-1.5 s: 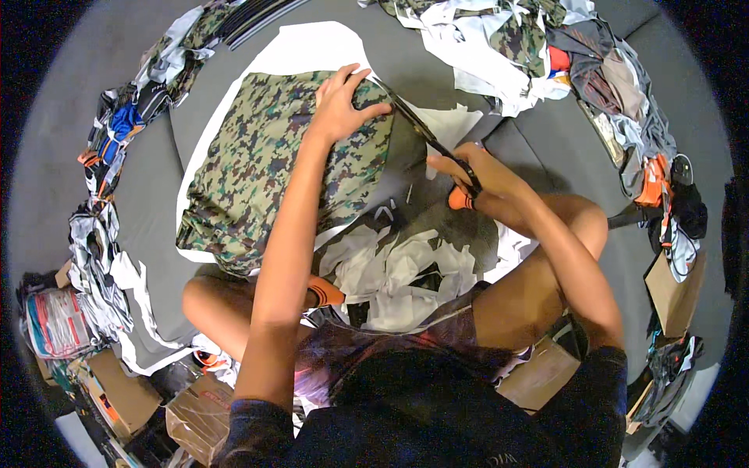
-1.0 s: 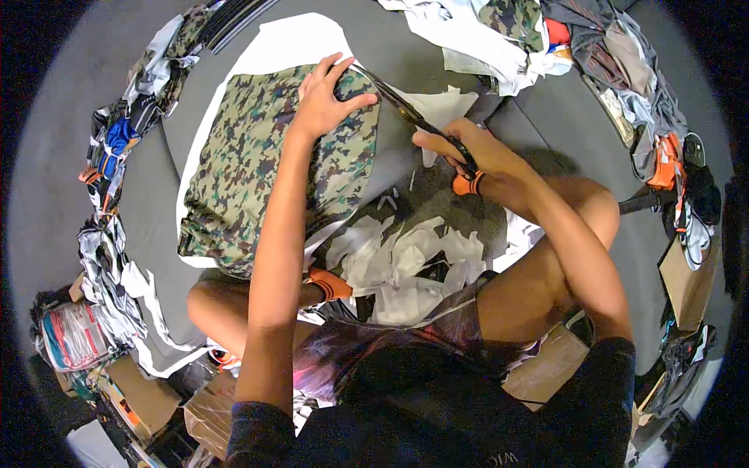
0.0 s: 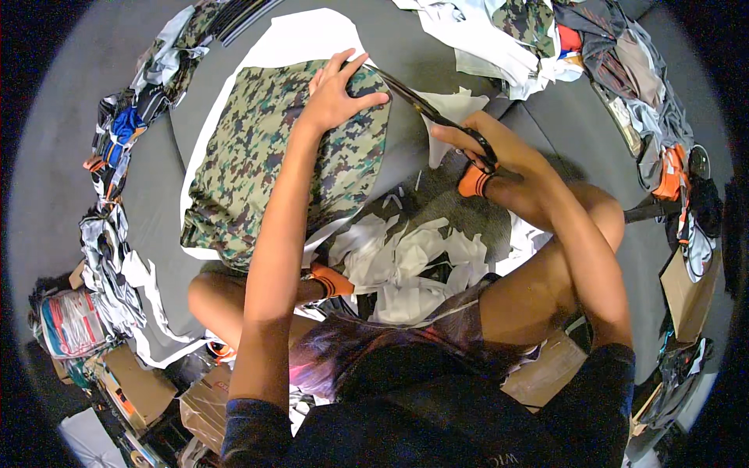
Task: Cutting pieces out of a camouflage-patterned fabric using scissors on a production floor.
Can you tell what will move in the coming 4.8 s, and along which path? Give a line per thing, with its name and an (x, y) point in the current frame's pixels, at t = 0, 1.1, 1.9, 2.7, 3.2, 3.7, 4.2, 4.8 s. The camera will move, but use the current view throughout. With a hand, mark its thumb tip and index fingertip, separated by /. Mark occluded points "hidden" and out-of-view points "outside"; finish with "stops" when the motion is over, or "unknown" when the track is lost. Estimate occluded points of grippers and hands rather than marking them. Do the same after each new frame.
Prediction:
large black scissors: (438, 117) (450, 111) (425, 94) (431, 95) (434, 90) (436, 90) (429, 84) (425, 83)
camouflage fabric with white border: (275, 152) (275, 149) (297, 129) stops
left hand: (386, 100)/(367, 59) (384, 96)/(367, 57) (354, 93)/(363, 56) (353, 94)/(364, 54) (358, 91)/(365, 56) (360, 91)/(366, 54) (344, 85)/(350, 52) (350, 82)/(352, 53)
right hand: (445, 145)/(461, 156) (455, 130)/(491, 152) (440, 119)/(475, 132) (445, 121)/(473, 135) (454, 114)/(484, 120) (460, 113)/(485, 120) (455, 107)/(476, 111) (444, 108)/(479, 109)

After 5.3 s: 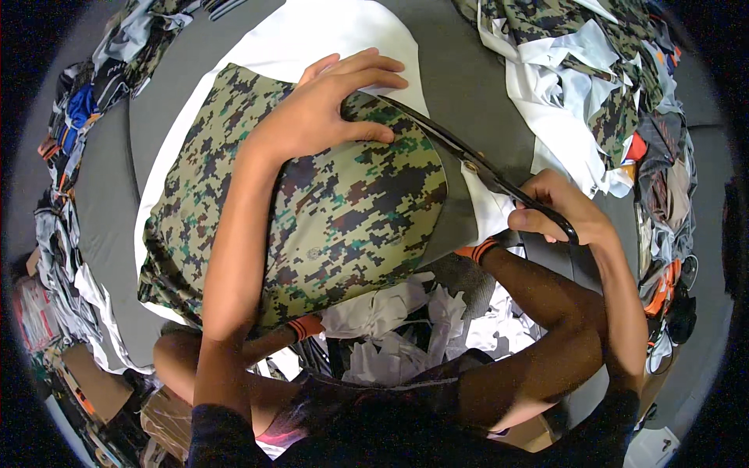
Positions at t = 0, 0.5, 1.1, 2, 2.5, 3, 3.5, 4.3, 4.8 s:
large black scissors: (489, 173) (493, 169) (471, 142) (469, 146) (470, 140) (475, 136) (462, 130) (450, 122) (455, 123)
camouflage fabric with white border: (298, 187) (298, 186) (279, 185) (300, 173) (295, 176) (295, 178) (285, 174) (285, 176) hidden
left hand: (387, 134)/(399, 90) (389, 131)/(399, 87) (362, 132)/(375, 79) (367, 139)/(385, 82) (365, 144)/(385, 77) (367, 145)/(384, 74) (343, 131)/(361, 66) (337, 136)/(350, 66) unknown
right hand: (510, 223)/(538, 230) (518, 220)/(539, 222) (516, 198)/(528, 196) (514, 212)/(534, 190) (516, 203)/(537, 187) (515, 189)/(549, 177) (517, 187)/(540, 170) (502, 189)/(530, 159) (498, 185)/(532, 159)

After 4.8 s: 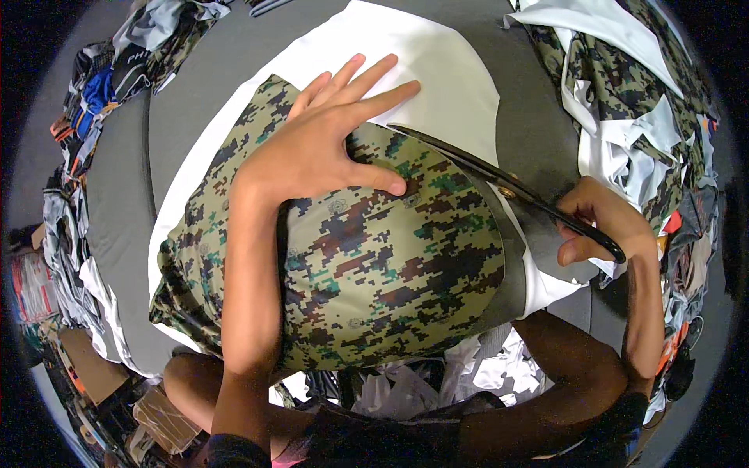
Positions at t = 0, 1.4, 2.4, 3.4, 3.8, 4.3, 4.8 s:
large black scissors: (520, 191) (532, 254) (527, 366) (429, 121) (457, 115) (424, 66) (589, 116)
camouflage fabric with white border: hidden (295, 254) (290, 256) (262, 307) (287, 312) (279, 295) (297, 273)
right hand: (552, 271)/(585, 241) (533, 287)/(548, 286) (515, 402)/(526, 409) (447, 174)/(471, 168) (472, 178)/(491, 177) (434, 117)/(462, 111) (559, 136)/(562, 147)

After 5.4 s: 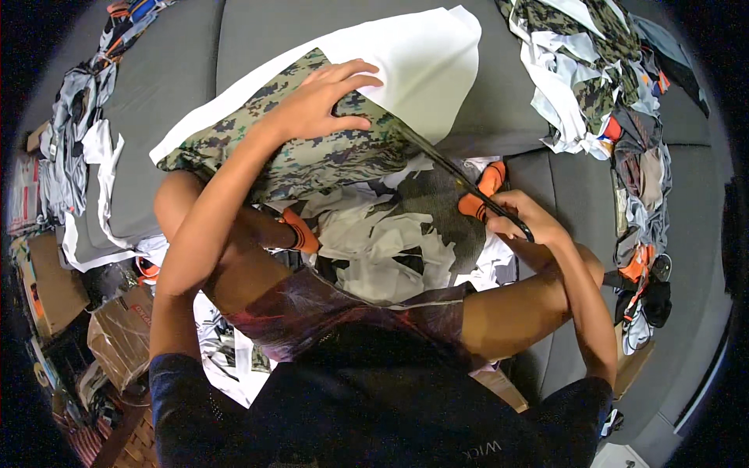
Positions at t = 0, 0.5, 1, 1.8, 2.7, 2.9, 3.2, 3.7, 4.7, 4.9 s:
large black scissors: (466, 183) (450, 154) (439, 146) (441, 148) (441, 149) (432, 143) (426, 137) (428, 142) (418, 142) (409, 135)
camouflage fabric with white border: (310, 143) (314, 141) (309, 141) (305, 141) (305, 140) (303, 137) (300, 137) (301, 137) (299, 135) (295, 133)
left hand: (371, 123)/(378, 87) (375, 123)/(390, 80) (369, 127)/(389, 78) (369, 127)/(390, 75) (371, 121)/(388, 71) (353, 112)/(372, 62) (352, 111)/(369, 59) (356, 110)/(371, 60) (352, 104)/(367, 55) (344, 98)/(353, 50)
right hand: (488, 227)/(502, 231) (472, 198)/(492, 199) (459, 191)/(485, 191) (458, 193)/(482, 197) (459, 196)/(486, 201) (449, 187)/(474, 195) (442, 179)/(468, 188) (440, 182)/(465, 192) (429, 186)/(457, 200) (419, 177)/(449, 192)

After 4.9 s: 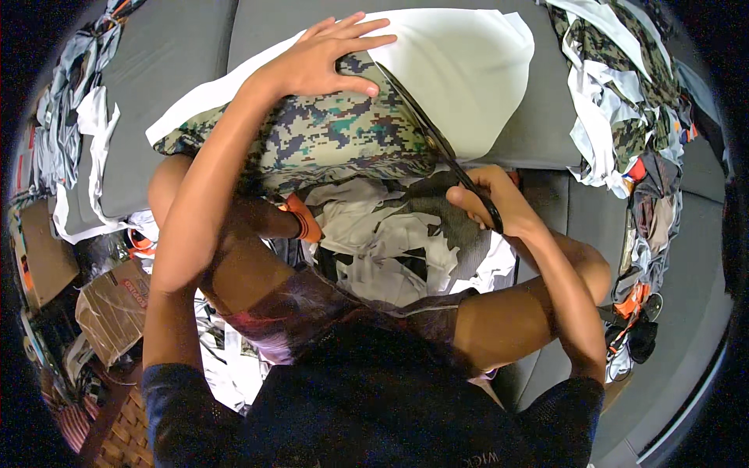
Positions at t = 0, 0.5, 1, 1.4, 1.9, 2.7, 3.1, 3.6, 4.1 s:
large black scissors: (442, 147) (438, 145) (437, 151) (430, 143) (422, 141) (420, 139) (413, 128) (410, 125) (412, 114)
right hand: (447, 197)/(473, 215) (438, 193)/(465, 211) (436, 195)/(463, 217) (424, 188)/(453, 212) (414, 179)/(448, 203) (411, 178)/(446, 205) (403, 163)/(439, 193) (399, 162)/(435, 193) (404, 145)/(436, 181)

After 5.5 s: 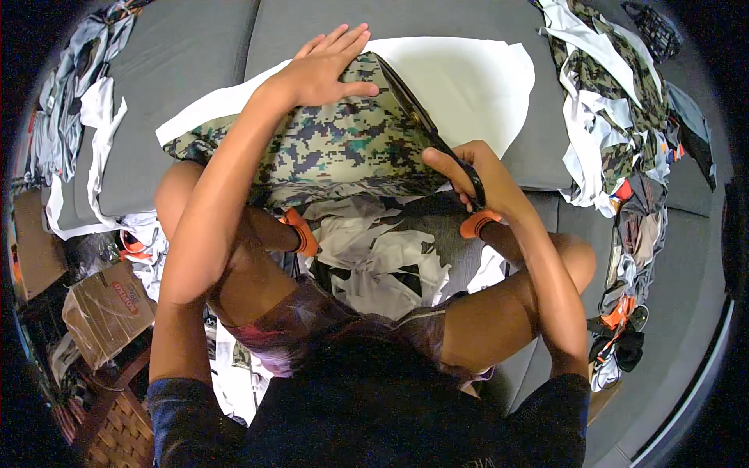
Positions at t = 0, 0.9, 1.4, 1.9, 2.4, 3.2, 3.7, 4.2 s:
large black scissors: (433, 133) (432, 115) (439, 111) (575, 92) (574, 102) (543, 88) stops
camouflage fabric with white border: hidden hidden (326, 139) (352, 141) (347, 144) (391, 172) (539, 187) (581, 245)
white fabric offcut: hidden hidden (480, 93) (480, 93) (412, 307) hidden hidden hidden
right hand: (427, 156)/(463, 194) (433, 140)/(470, 174) (439, 135)/(475, 167) (542, 113)/(547, 151) (541, 101)/(548, 130) (443, 149)/(437, 99) (706, 209)/(695, 193) (713, 250)/(725, 235)

